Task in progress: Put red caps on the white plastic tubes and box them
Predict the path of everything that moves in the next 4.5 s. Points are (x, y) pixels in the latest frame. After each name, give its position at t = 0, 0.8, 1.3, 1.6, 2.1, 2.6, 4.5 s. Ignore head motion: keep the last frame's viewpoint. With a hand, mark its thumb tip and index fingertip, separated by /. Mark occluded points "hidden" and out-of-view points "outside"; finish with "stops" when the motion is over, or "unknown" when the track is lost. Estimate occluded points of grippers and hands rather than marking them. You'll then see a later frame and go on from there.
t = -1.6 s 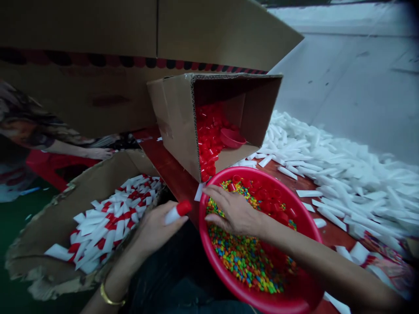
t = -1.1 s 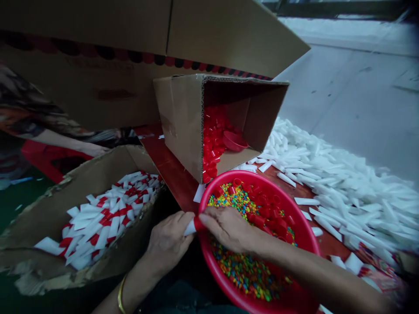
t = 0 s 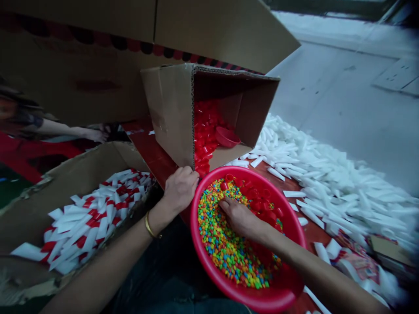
white plastic tube: hidden hidden (193, 198) (231, 210) (224, 213) (226, 218) hidden
red cap: (223, 206) (241, 214) (249, 205) (247, 209) (242, 210) (237, 217) hidden
left hand: (199, 179)/(197, 183) (197, 179)/(193, 177) (200, 199)/(199, 187) (232, 215)/(237, 202) (231, 219)/(230, 216) (227, 221)/(226, 218) (133, 209)/(130, 207)
right hand: (231, 214)/(221, 211) (236, 217)/(234, 208) (241, 210)/(239, 200) (244, 213)/(239, 203) (242, 217)/(237, 205) (237, 217)/(237, 222) (226, 191)/(218, 189)

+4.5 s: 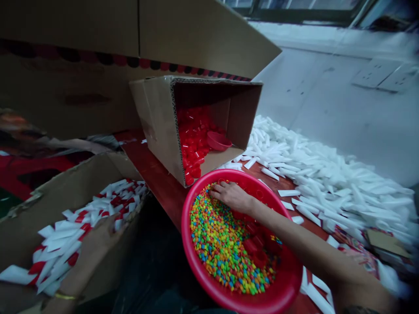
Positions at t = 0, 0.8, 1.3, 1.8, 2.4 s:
right hand: (218, 194)/(211, 193) (230, 208)/(226, 205) (230, 217)/(225, 206) (233, 220)/(232, 209) (233, 221)/(229, 206)

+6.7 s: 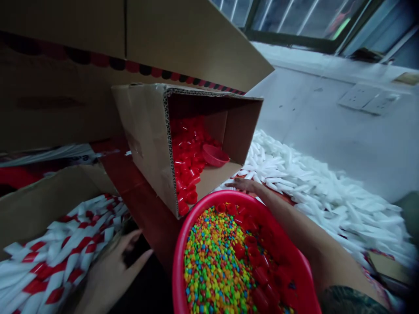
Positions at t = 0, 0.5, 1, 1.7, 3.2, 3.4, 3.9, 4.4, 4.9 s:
white plastic tube: hidden hidden (167, 214) (164, 221) (216, 250) (196, 236) (205, 245) (215, 252) (223, 285)
red cap: hidden hidden hidden hidden (249, 265) (232, 258) (235, 259) (245, 264) (256, 282)
left hand: (153, 245)/(145, 224) (179, 232)/(174, 210) (167, 228)/(169, 214) (167, 226)/(166, 214) (229, 257)/(215, 239) (212, 245)/(198, 229) (216, 250)/(206, 234) (228, 265)/(224, 247) outside/(239, 281)
right hand: (228, 184)/(232, 186) (224, 188)/(221, 190) (254, 214)/(250, 211) (248, 254)/(240, 244) (239, 272)/(237, 254) (236, 271)/(232, 261) (237, 277)/(234, 256) (243, 277)/(235, 256) (253, 275)/(236, 280)

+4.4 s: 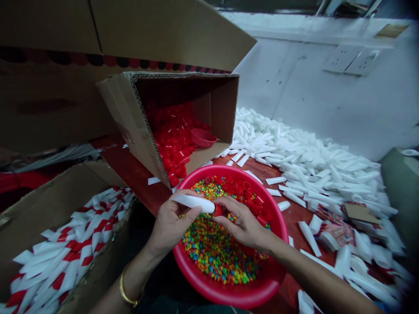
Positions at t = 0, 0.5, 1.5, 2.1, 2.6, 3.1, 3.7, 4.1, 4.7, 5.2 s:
white plastic tube: (192, 201) (199, 221) (204, 220) (208, 218) (177, 214) hidden hidden hidden hidden hidden
red cap: (219, 209) (224, 218) (220, 215) (222, 214) (192, 206) hidden hidden hidden hidden hidden
white plastic tube: (154, 181) (154, 181) (154, 181) (154, 181) (154, 181) (154, 181) (157, 186) (151, 203) (200, 195) (200, 194)
left hand: (202, 208)/(200, 198) (203, 237)/(210, 217) (209, 226)/(206, 225) (207, 225)/(208, 220) (180, 216)/(180, 204) (88, 221)/(88, 215) (153, 191)/(153, 187) (152, 212)/(154, 206) (204, 204)/(203, 197) (202, 201)/(200, 198)
right hand: (217, 218)/(211, 206) (222, 214)/(213, 221) (221, 208)/(217, 215) (222, 209)/(229, 223) (226, 201)/(226, 214) (219, 209)/(211, 205) (217, 219)/(209, 212) (212, 217)/(222, 219) (221, 217)/(210, 215) (218, 220)/(210, 213)

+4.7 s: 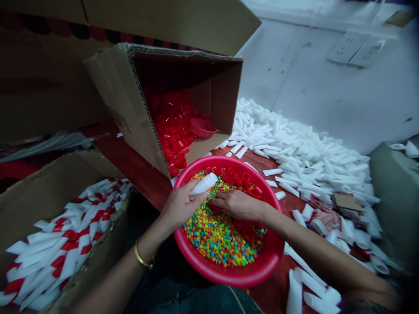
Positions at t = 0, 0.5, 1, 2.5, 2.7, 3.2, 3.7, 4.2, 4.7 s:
white plastic tube: (202, 185) (202, 184) (211, 197) (52, 246) hidden hidden hidden hidden hidden
red cap: (214, 205) (218, 203) (230, 191) (67, 228) hidden hidden hidden hidden hidden
white plastic tube: hidden hidden hidden hidden hidden hidden (181, 194) (210, 204) (213, 211)
red cap: hidden hidden hidden (209, 174) (215, 184) (212, 199) (227, 193) (225, 199) (226, 208)
left hand: (206, 193)/(205, 187) (205, 191)/(202, 188) (210, 204)/(214, 188) (66, 238)/(61, 235) (87, 221)/(83, 220) (173, 180)/(169, 183) (182, 200)/(183, 183) (214, 208)/(216, 198) (217, 214)/(219, 206)
right hand: (222, 207)/(210, 204) (219, 209)/(211, 203) (228, 197)/(223, 186) (207, 178)/(208, 174) (216, 187)/(215, 181) (213, 206)/(210, 197) (224, 200)/(222, 192) (228, 202)/(220, 192) (223, 193)/(229, 214)

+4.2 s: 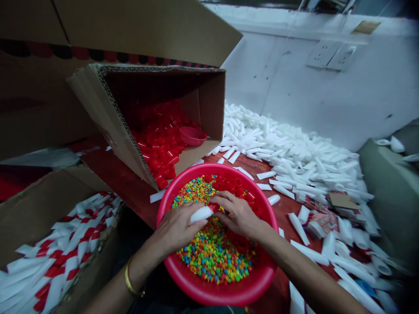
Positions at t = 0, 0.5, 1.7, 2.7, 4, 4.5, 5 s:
red cap: (215, 208) (216, 219) hidden hidden hidden hidden hidden
white plastic tube: (158, 196) (158, 196) (158, 196) (194, 211) (197, 215) (194, 217) hidden
red cap: hidden hidden (215, 202) (213, 205) (210, 207) (206, 210) hidden
left hand: (203, 220)/(206, 208) (207, 226)/(209, 217) unknown
right hand: (217, 212)/(209, 202) (212, 203)/(220, 225) (216, 204)/(214, 198) (212, 212)/(210, 200) (213, 209)/(208, 206) (213, 203)/(212, 208) (220, 199)/(216, 193)

